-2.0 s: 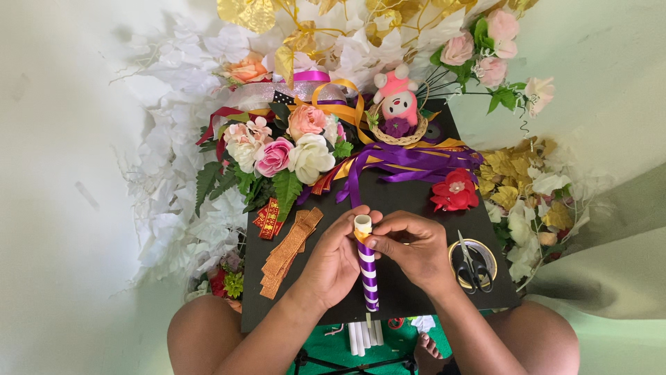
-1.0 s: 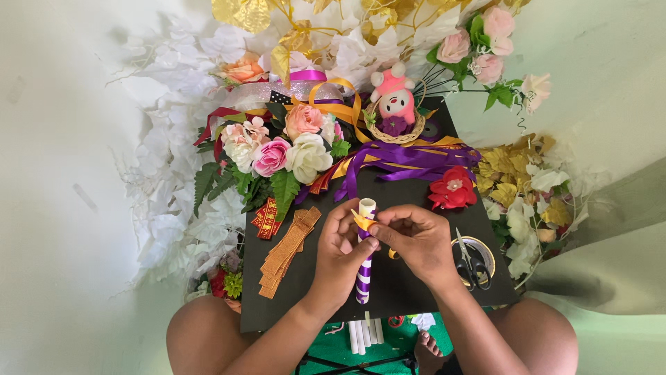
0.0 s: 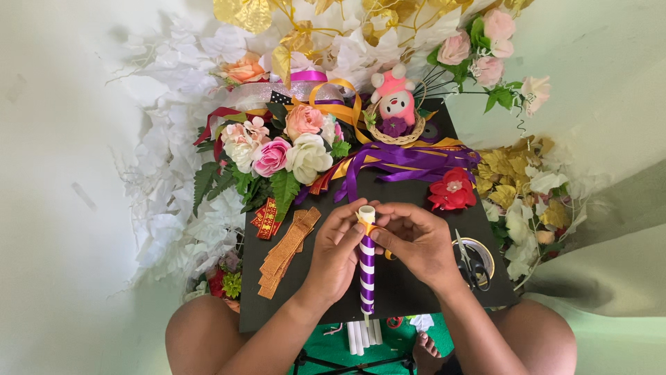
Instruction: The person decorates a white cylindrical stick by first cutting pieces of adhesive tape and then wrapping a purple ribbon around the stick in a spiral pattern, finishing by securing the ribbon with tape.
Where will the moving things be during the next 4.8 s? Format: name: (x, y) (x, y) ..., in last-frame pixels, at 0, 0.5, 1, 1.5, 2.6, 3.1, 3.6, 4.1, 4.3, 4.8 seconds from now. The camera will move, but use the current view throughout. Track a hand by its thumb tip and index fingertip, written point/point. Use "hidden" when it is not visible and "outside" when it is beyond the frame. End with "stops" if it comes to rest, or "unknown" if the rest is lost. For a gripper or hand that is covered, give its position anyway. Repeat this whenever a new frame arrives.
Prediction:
white stick wrapped in purple ribbon: (367, 262) (372, 268) (372, 272) (373, 273) (368, 259) (364, 259) (364, 265) (370, 274) stops
golden yellow ribbon strip: (369, 227) (373, 235) (373, 243) (372, 245) (370, 222) (367, 224) (368, 228) (370, 238) (369, 242) (369, 246)
left hand: (362, 227)/(365, 201) (366, 231)/(371, 211) (364, 229)/(371, 219) (361, 231)/(369, 220) (377, 243)/(366, 207) (380, 246)/(365, 206) (362, 227)/(365, 209) (358, 228)/(370, 215) (358, 230)/(372, 219) (360, 229)/(374, 223)
right hand: (366, 237)/(373, 211) (378, 242)/(372, 215) (373, 252)/(369, 227) (378, 251)/(372, 230) (376, 229)/(379, 225) (373, 231)/(381, 227) (367, 236)/(374, 204) (373, 248)/(366, 214) (372, 251)/(365, 220) (374, 255)/(365, 222)

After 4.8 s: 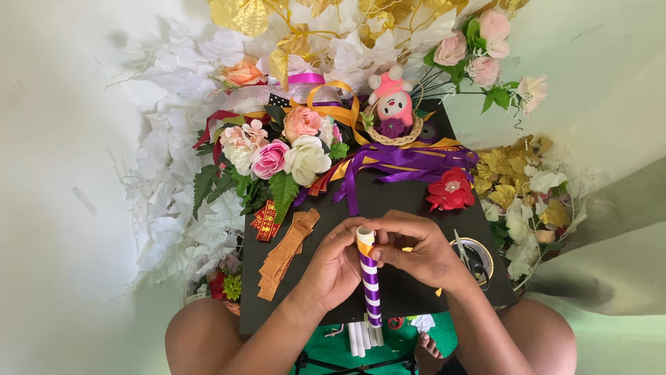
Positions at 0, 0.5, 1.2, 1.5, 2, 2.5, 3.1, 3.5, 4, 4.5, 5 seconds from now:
white stick wrapped in purple ribbon: (369, 277) (371, 270) (374, 264) (363, 264) (358, 264) (357, 265) (357, 268) (358, 267) (357, 267) (359, 264) (361, 256)
golden yellow ribbon strip: (366, 247) (367, 235) (372, 229) (367, 229) (361, 228) (358, 231) (355, 237) (356, 235) (354, 236) (357, 230) (366, 223)
left hand: (358, 230)/(371, 223) (347, 225)/(356, 207) (370, 241)/(359, 199) (367, 240)/(357, 202) (354, 232)/(355, 203) (347, 226)/(351, 207) (343, 222)/(348, 212) (339, 223)/(349, 211) (339, 221)/(348, 211) (352, 235)/(351, 206) (377, 250)/(358, 207)
right hand: (371, 255)/(362, 222) (369, 240)/(370, 234) (374, 234)/(375, 235) (368, 233)/(372, 236) (359, 232)/(361, 237) (356, 235)/(359, 238) (353, 241)/(359, 242) (356, 238)/(361, 239) (354, 242)/(358, 242) (357, 236)/(361, 234) (367, 229)/(373, 232)

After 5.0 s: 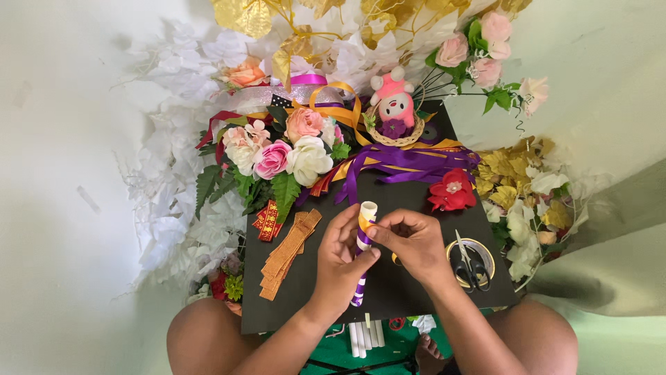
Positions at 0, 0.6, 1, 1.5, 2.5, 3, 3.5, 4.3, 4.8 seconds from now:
white stick wrapped in purple ribbon: (362, 256) (362, 257) (363, 258) (365, 227) (331, 253) (333, 253) (332, 255) (347, 263) (345, 266)
golden yellow ribbon strip: (367, 224) (364, 221) (364, 224) (366, 227) (373, 241) (374, 244) (389, 244) (396, 243) (386, 243)
left hand: (378, 251)/(359, 207) (366, 240)/(359, 213) (360, 236)/(356, 219) (362, 234)/(357, 222) (367, 241)/(370, 234) (369, 241)/(374, 237) (368, 244)/(374, 236) (383, 252)/(380, 233) (379, 249)/(377, 233)
right hand: (369, 230)/(374, 232) (369, 226)/(375, 232) (368, 230)/(373, 234) (369, 236)/(381, 203) (377, 237)/(379, 239) (382, 235)/(393, 250) (399, 223)/(397, 246) (390, 234)/(391, 250) (385, 233)/(386, 252)

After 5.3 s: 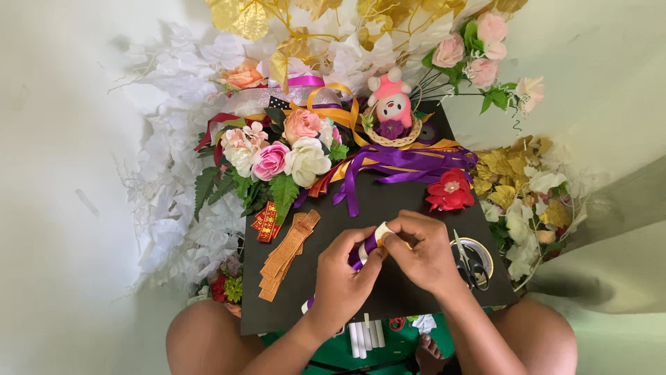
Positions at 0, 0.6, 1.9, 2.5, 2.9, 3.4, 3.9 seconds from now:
white stick wrapped in purple ribbon: (346, 269) (351, 271) (361, 266) (365, 262) stops
golden yellow ribbon strip: (381, 243) (371, 239) (369, 226) stops
left hand: (380, 250)/(377, 231) (368, 240)/(369, 225) (372, 248)/(370, 225) stops
right hand: (387, 236)/(384, 247) (381, 239)/(380, 223) (378, 233)/(376, 237) (376, 229)/(379, 235) (374, 232)/(379, 241) (375, 234)/(376, 235) (373, 228)/(376, 237)

